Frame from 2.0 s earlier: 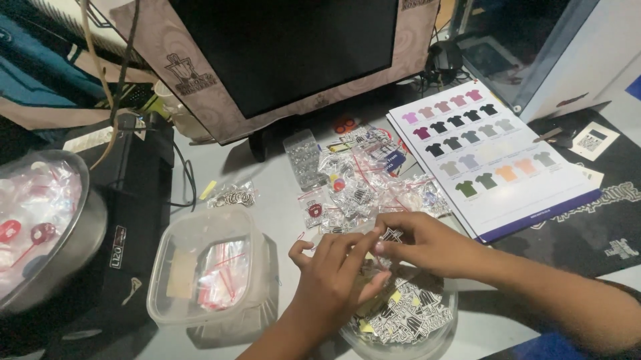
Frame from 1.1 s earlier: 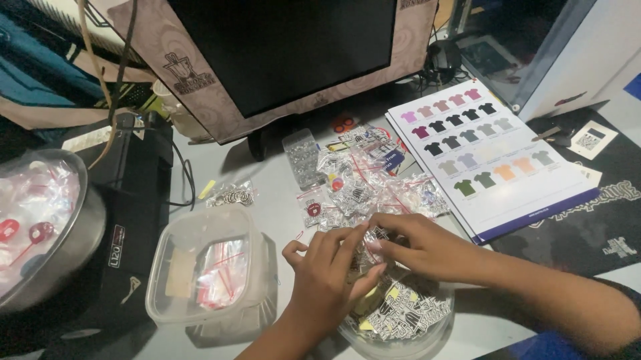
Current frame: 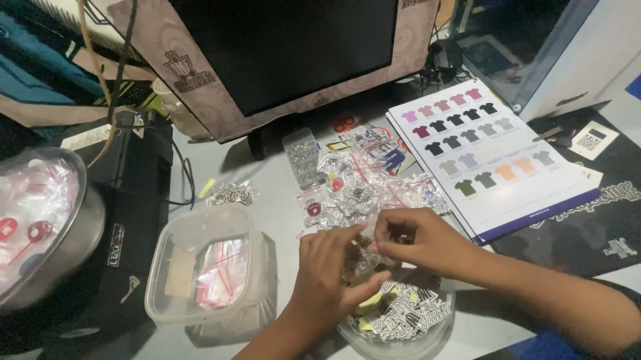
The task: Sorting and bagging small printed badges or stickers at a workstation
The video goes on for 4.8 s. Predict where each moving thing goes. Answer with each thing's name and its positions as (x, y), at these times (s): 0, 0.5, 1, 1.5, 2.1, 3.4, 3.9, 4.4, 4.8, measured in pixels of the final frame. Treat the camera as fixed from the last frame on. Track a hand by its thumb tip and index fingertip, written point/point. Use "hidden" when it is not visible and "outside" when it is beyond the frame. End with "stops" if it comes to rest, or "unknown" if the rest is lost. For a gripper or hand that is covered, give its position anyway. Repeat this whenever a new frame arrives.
clear zip bag of stickers: (365, 255) (362, 242) (363, 242) (363, 243) (355, 223) (351, 234) (357, 239) stops
left hand: (387, 276)/(364, 229) (353, 249)/(344, 223) (354, 246)/(336, 225) (356, 247)/(344, 226) (343, 241)/(327, 222) (348, 248)/(345, 226) (346, 243)/(350, 234) (343, 246)/(347, 239) (350, 250)/(351, 238)
right hand: (373, 250)/(381, 250) (375, 239)/(381, 240) (378, 241)/(378, 237) (374, 243)/(379, 237) (379, 222)/(375, 205) (377, 231)/(361, 214) (377, 235)/(360, 227) (376, 239)/(357, 229) (378, 232)/(366, 232)

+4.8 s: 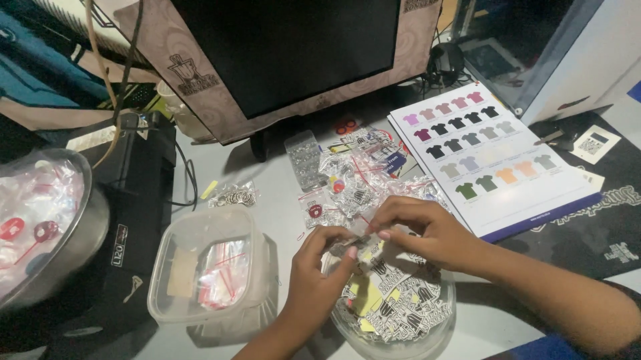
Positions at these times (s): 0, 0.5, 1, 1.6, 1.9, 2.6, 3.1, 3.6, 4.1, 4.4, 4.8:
clear zip bag of stickers: (362, 243) (368, 242) (367, 242) (365, 246) (376, 213) (385, 203) stops
clear zip bag with red seal: hidden hidden hidden hidden hidden hidden hidden hidden (219, 275) (211, 254) (339, 247)
left hand: (352, 250)/(353, 238) (352, 248)/(353, 242) (350, 250)/(352, 244) (352, 249)/(355, 248) (355, 249)/(358, 244) (297, 239)/(301, 236) (236, 281)/(227, 269) (245, 287)/(229, 265) (226, 270)/(201, 275) (216, 233)/(203, 248) (326, 240)/(328, 254)
right hand: (380, 233)/(368, 233) (382, 230)/(369, 232) (383, 236)/(369, 232) (380, 240)/(364, 241) (400, 198)/(388, 197) (394, 188)/(392, 171) (395, 181)/(394, 163) (396, 182)/(393, 166) (394, 184)/(392, 169) (394, 183)/(393, 169) (397, 202)/(389, 199)

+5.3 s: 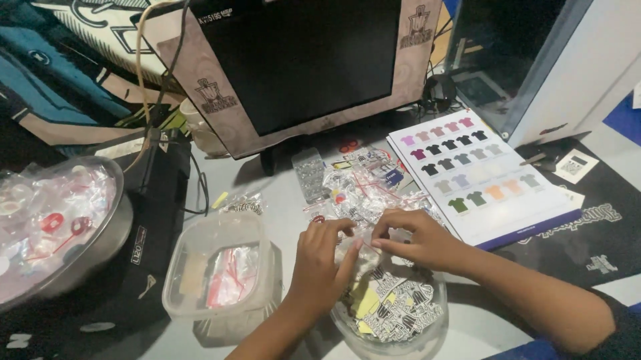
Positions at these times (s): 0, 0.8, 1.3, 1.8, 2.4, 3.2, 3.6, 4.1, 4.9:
clear zip bag with red seal: (361, 250) (368, 251) (364, 245) (365, 249) (366, 254) (367, 252) (371, 260) (376, 263) (364, 240)
left hand: (359, 244)/(354, 228) (371, 264)/(364, 236) (376, 268)/(359, 272) (366, 267)/(360, 271) (369, 268)/(354, 280) (367, 262)/(369, 270) (374, 270)/(368, 276) (365, 280)/(357, 291) (356, 249)/(352, 253)
right hand: (373, 244)/(374, 245) (374, 247)/(378, 250) (373, 261)/(374, 257) (371, 263)/(375, 264) (373, 270)/(386, 274) (372, 263)/(377, 269) (378, 271)/(387, 277) (392, 259)/(406, 268) (381, 236)/(382, 228)

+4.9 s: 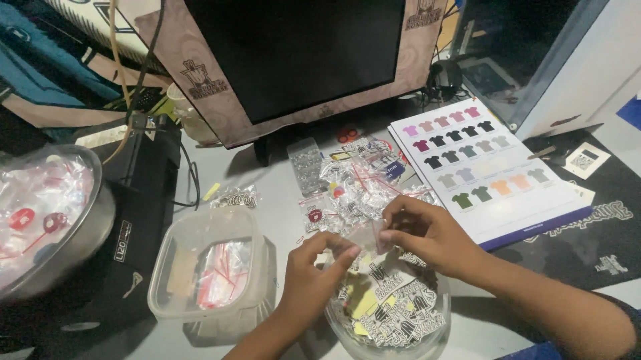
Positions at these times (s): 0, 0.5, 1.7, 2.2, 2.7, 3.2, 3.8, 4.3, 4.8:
clear zip bag with red seal: (365, 240) (357, 237) (360, 255) (344, 249) (347, 249) (354, 244) (359, 247) (361, 257) (365, 253)
black-and-white logo sticker: hidden hidden hidden hidden (378, 289) (380, 228) (381, 230) stops
left hand: (356, 251)/(351, 254) (341, 237)/(342, 254) (369, 267)/(362, 242) (360, 255)/(348, 226) (361, 256)/(350, 228) (365, 258)/(354, 230) (373, 265)/(353, 232) (383, 273)/(362, 240) (380, 269)/(361, 239)
right hand: (383, 236)/(384, 228) (383, 233)/(374, 223) (373, 260)/(364, 257) (393, 335)/(375, 308) (374, 297)/(368, 299) (384, 222)/(373, 221) (379, 236)/(371, 227) (375, 247)/(372, 212) (377, 248)/(378, 235)

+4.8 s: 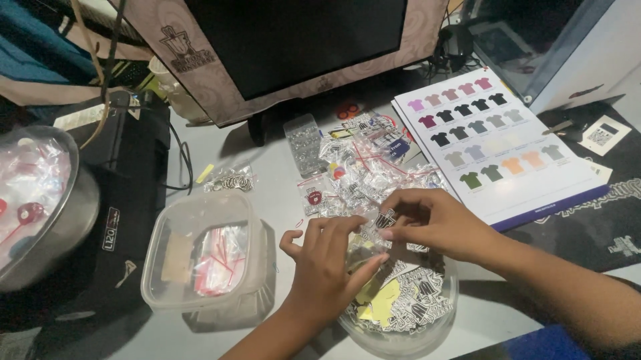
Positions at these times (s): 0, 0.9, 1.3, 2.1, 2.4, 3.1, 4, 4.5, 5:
clear zip bag with red seal: (368, 240) (378, 250) (380, 249) (379, 251) (375, 248) (366, 242) (359, 242) stops
black-and-white logo sticker: (386, 219) (389, 242) (385, 245) (383, 248) (377, 249) hidden hidden hidden hidden
left hand: (384, 257)/(364, 226) (390, 261)/(379, 227) (394, 264)/(375, 228) (390, 261)/(375, 232) (390, 259)/(370, 229) (382, 256)/(364, 223) (377, 251)/(361, 218) stops
right hand: (381, 236)/(381, 220) (379, 251)/(375, 247) (373, 250)/(392, 250) (381, 252)/(390, 250) (381, 237)/(377, 242) (382, 225)/(374, 203) (378, 334)/(377, 330) (376, 322)/(392, 320) (419, 234)/(428, 230)

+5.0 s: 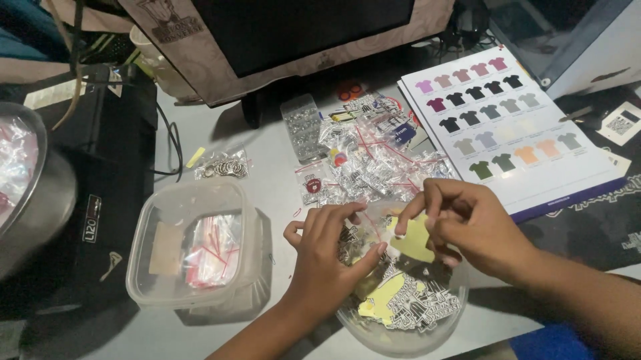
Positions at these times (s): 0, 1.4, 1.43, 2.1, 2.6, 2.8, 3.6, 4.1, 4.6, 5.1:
clear zip bag with red seal: (362, 235) (369, 238) (370, 238) (375, 239) (380, 239) (380, 236) (381, 236) (386, 242) (379, 251) (380, 246)
yellow-backed logo sticker: (415, 240) (381, 229) (382, 229) (383, 232) (387, 233) (387, 231) (387, 231) (395, 235) stops
left hand: (382, 247)/(363, 208) (385, 249)/(373, 216) (385, 249)/(373, 216) (383, 249)/(375, 220) (385, 250)/(379, 218) (386, 247)/(379, 218) (386, 248)/(377, 215) (392, 251)/(390, 221) (381, 245)/(381, 239) (377, 239)/(376, 235)
right hand: (428, 228)/(438, 224) (389, 222)/(387, 219) (389, 222)/(386, 219) (389, 225)/(386, 225) (388, 225)/(385, 228) (388, 221)/(378, 220) (387, 223)/(383, 219) (389, 233)/(395, 234) (381, 244)/(383, 239) (382, 251)/(374, 238)

